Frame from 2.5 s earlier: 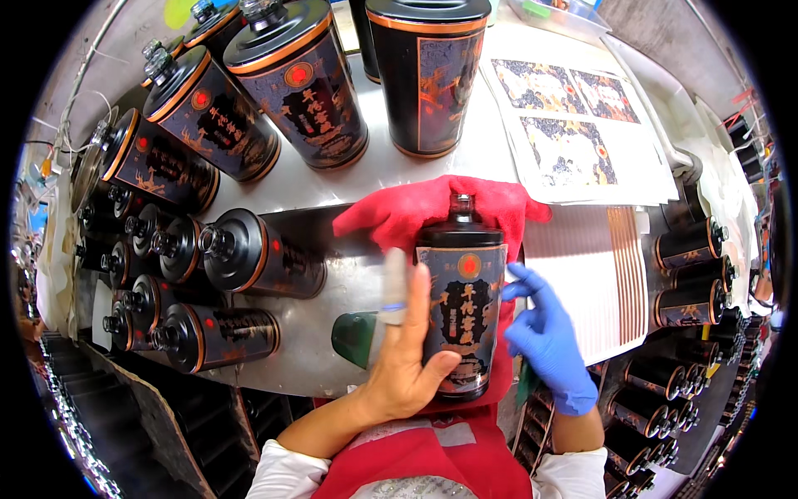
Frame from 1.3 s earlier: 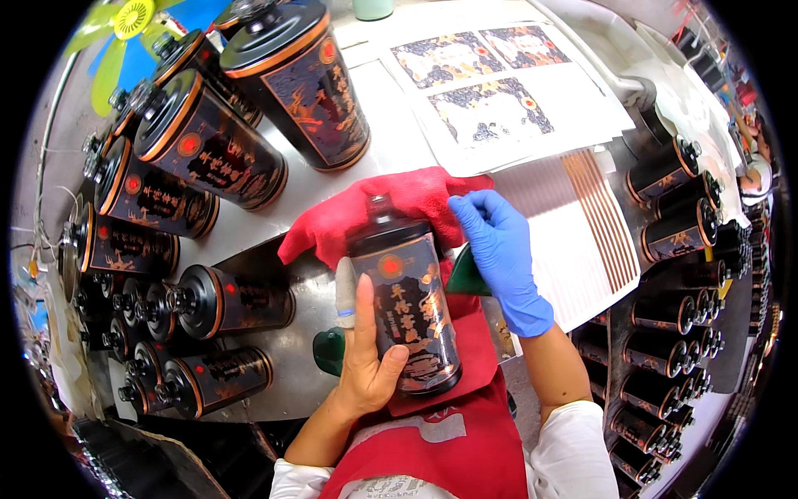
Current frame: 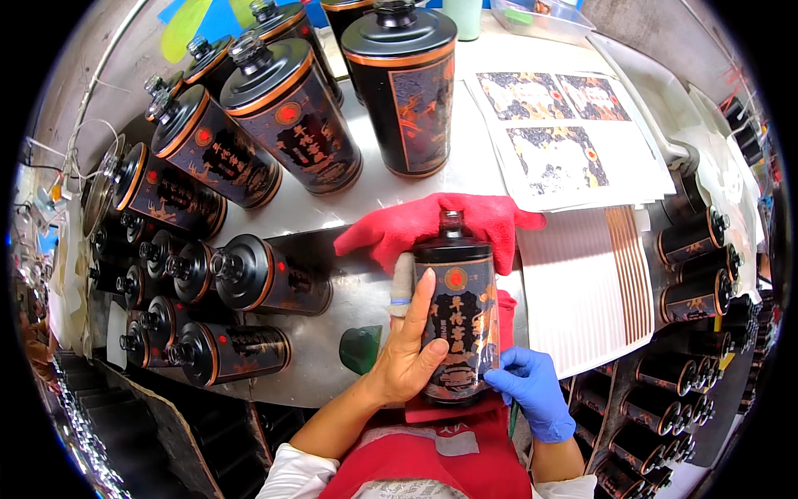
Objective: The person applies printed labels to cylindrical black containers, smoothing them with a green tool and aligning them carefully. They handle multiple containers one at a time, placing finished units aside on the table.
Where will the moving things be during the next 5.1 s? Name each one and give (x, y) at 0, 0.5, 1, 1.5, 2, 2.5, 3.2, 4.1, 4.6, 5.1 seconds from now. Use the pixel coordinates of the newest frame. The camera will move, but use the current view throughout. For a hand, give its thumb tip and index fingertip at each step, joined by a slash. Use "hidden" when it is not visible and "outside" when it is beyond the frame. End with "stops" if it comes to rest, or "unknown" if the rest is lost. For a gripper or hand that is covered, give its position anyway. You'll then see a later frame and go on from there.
green squeegee: (512, 418) (521, 424) (517, 423) (522, 419) (519, 418) (518, 414) (508, 393) (516, 416) (508, 394) (504, 363)
left hand: (446, 343)/(428, 273) (445, 341)/(424, 269) (466, 354)/(453, 279) (457, 354)/(437, 273) (450, 356)/(426, 279) (464, 383)/(434, 294) (457, 341)/(456, 281) (451, 387)/(417, 287) (442, 398)/(400, 287) (469, 383)/(403, 277)
right hand: (485, 375)/(490, 374) (491, 376)/(498, 376) (491, 379)/(498, 378) (496, 374)/(498, 372) (493, 374)/(496, 368) (490, 365)/(494, 357) (477, 344)/(493, 319) (477, 380)/(483, 329) (480, 333)/(468, 310) (474, 300)/(460, 302)

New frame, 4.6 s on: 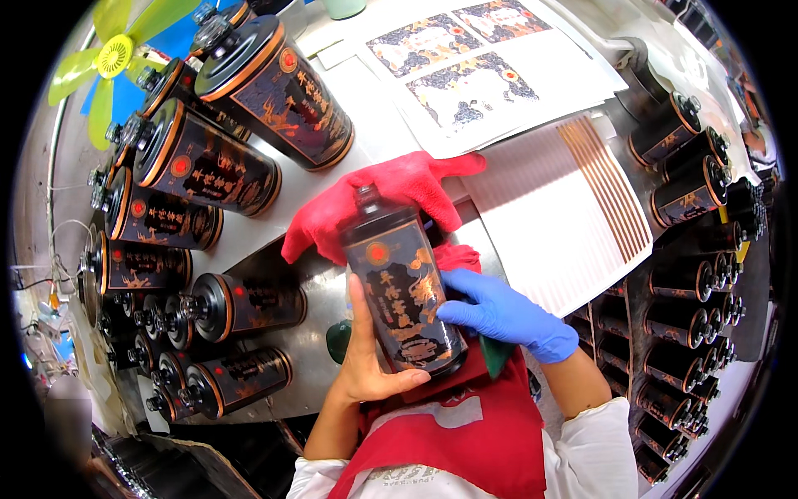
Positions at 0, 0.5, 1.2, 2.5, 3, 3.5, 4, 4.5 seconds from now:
green squeegee: (495, 353) (479, 322) (510, 345) (497, 299) (428, 363) (427, 409) (471, 259) (481, 281)
green squeegee: (338, 341) (338, 341) (338, 341) (338, 341) (350, 345) (321, 345) (355, 290) (366, 320)
left hand: (426, 373)/(350, 277) (444, 353)/(343, 267) (439, 356)/(341, 268) (387, 299)/(323, 243) (364, 349)/(336, 327) (337, 321)/(322, 306) (351, 267)/(340, 256) (360, 301)/(348, 290)
right hand: (442, 299)/(430, 278) (422, 268)/(418, 272) (445, 324)/(434, 298) (458, 241)/(435, 246) (430, 356)/(406, 344) (442, 387)/(434, 386) (464, 239)/(465, 217) (477, 265)/(481, 243)

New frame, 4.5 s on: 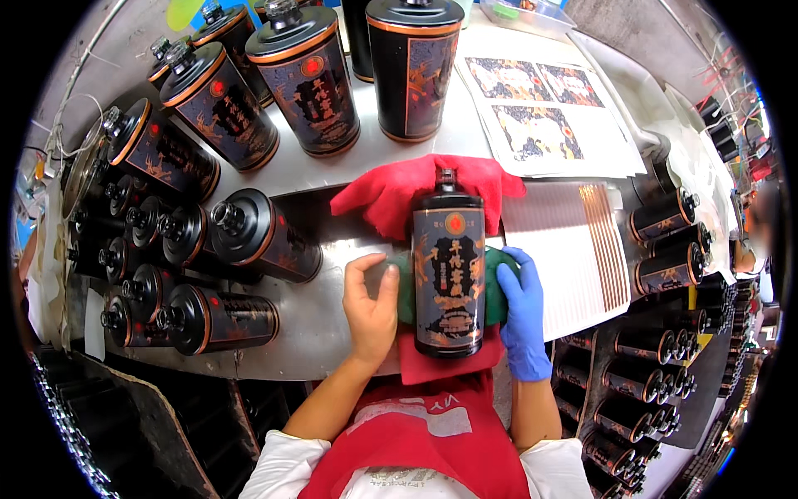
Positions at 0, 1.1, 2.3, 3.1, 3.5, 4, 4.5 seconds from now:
green squeegee: (497, 284) (486, 329) (432, 163) (484, 175) (444, 362) (486, 359) (608, 266)
green squeegee: (401, 287) (364, 302) (369, 318) stops
left hand: (393, 271)/(382, 258) (365, 291)/(354, 281) (460, 358)/(408, 255) (445, 347)/(397, 285) (448, 354)/(393, 292) (447, 364)/(392, 265) (454, 362)/(411, 267)
right hand: (500, 269)/(505, 253) (483, 331)/(499, 321) (436, 177)/(430, 153) (475, 201)/(475, 179) (465, 373)/(456, 357) (506, 367)/(501, 348) (609, 239)/(614, 240)

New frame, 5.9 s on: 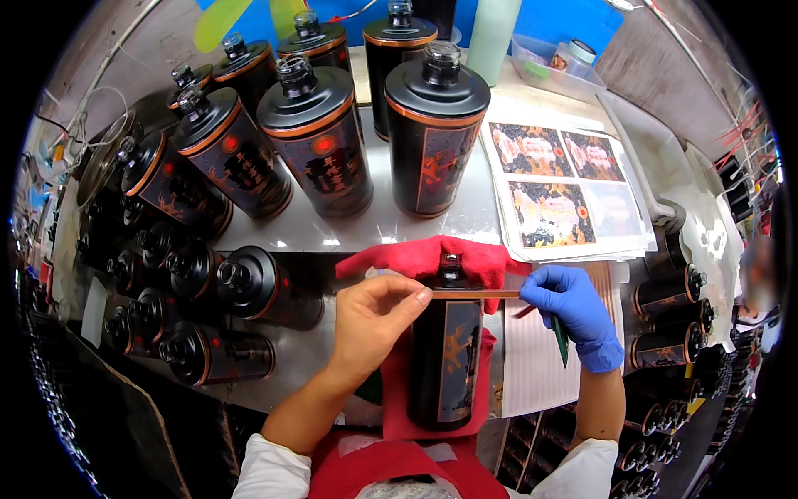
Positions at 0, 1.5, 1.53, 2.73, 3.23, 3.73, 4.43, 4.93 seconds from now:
black bottle with printed label: (446, 349) (429, 346) (428, 347) (435, 349) (442, 347) (449, 347) (457, 347) (422, 344)
green squeegee: (561, 338) (538, 333) (540, 334) (510, 355) (526, 348) (523, 354) (518, 305) (486, 311)
thin gold decal strip: (474, 294) (448, 289) (449, 289) (440, 294) (442, 294) (457, 294) (470, 292) (429, 284)
left hand: (425, 296)/(425, 292) (437, 423)/(434, 367) (429, 429)/(415, 364) (449, 439)/(444, 380) (410, 351)/(382, 288) (452, 290)/(418, 232) (502, 383)/(430, 273) (423, 438)/(383, 342)
right hand: (525, 291)/(524, 295) (502, 291)/(501, 292) (501, 292)/(500, 294) (473, 298)/(470, 302) (496, 293)/(489, 300) (521, 305)/(495, 325) (514, 298)/(529, 267) (490, 298)/(500, 274)

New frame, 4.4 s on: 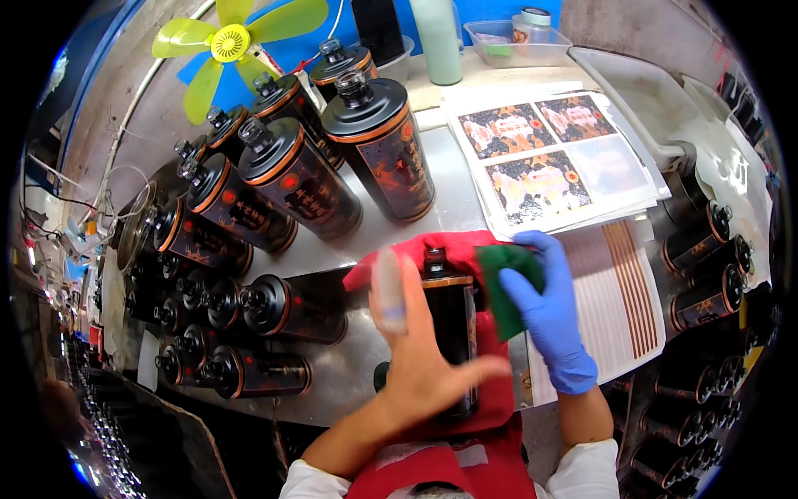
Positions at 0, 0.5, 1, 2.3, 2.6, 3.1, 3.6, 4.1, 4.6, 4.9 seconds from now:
black bottle with printed label: (446, 337) (433, 342) (435, 341) (434, 342) (437, 340) (449, 336) (442, 345) (458, 341) (467, 352) (438, 339)
green squeegee: (505, 287) (484, 299) (483, 297) (486, 296) (493, 300) (498, 305) (466, 299) (525, 340) (609, 388) (611, 410)
thin gold decal strip: (446, 282) (429, 285) (430, 284) (430, 285) (433, 286) (447, 283) (421, 286) (460, 281) (448, 281) (432, 271)
thin gold decal strip: hidden hidden hidden hidden hidden hidden hidden hidden (617, 291) (627, 327)
left hand: (500, 368)/(405, 271) (445, 434)/(394, 345) (459, 415)/(446, 369) (455, 431)/(407, 353) (456, 382)/(388, 302) (449, 356)/(424, 284) (471, 396)/(418, 315) (481, 364)/(449, 274) (474, 390)/(454, 317) (452, 407)/(412, 344)
right hand: (499, 281)/(510, 246) (485, 286)/(493, 261) (483, 286)/(490, 258) (483, 289)/(494, 261) (493, 285)/(498, 263) (501, 290)/(507, 267) (475, 287)/(481, 259) (545, 321)/(541, 312) (629, 353)/(625, 357) (631, 371)/(628, 371)

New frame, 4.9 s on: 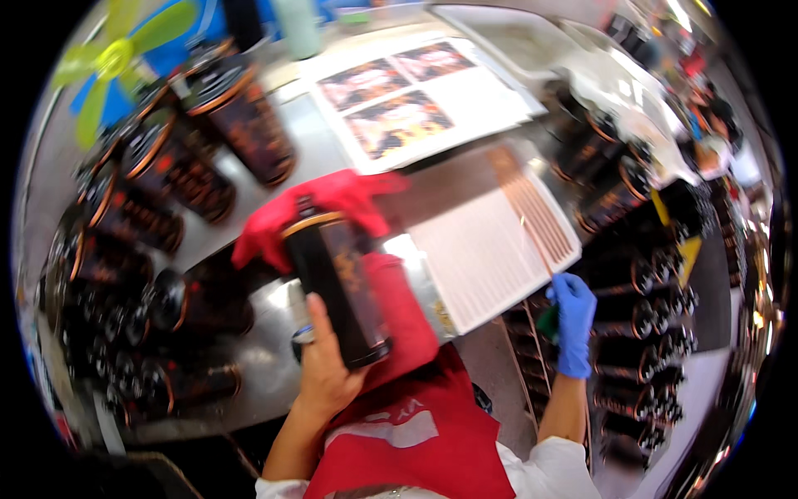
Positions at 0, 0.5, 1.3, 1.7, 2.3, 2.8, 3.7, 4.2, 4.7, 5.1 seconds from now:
green squeegee: (547, 322) (535, 445) (535, 304) (536, 303) (517, 305) (486, 351) (447, 376) (445, 375) (450, 321) (441, 348)
thin gold decal strip: (534, 240) (468, 405) (422, 329) (419, 333) (417, 333) (394, 354) (383, 361) (368, 365) (367, 361) (383, 348)
left hand: (377, 356)/(311, 297) (431, 433)/(428, 404) (354, 366)/(344, 373) (357, 365)/(330, 354) (370, 371)/(326, 340) (364, 364)/(305, 311) (391, 355)/(361, 300) (364, 366)/(301, 308) (379, 349)/(307, 293) (395, 360)/(350, 290)
right hand: (554, 279)/(551, 280) (479, 405)/(491, 386) (500, 275)/(504, 282) (500, 275)/(505, 281) (485, 275)/(489, 280) (446, 316)/(450, 318) (399, 346)/(402, 346) (399, 338)/(402, 338) (443, 318)/(440, 297) (431, 348)/(437, 319)

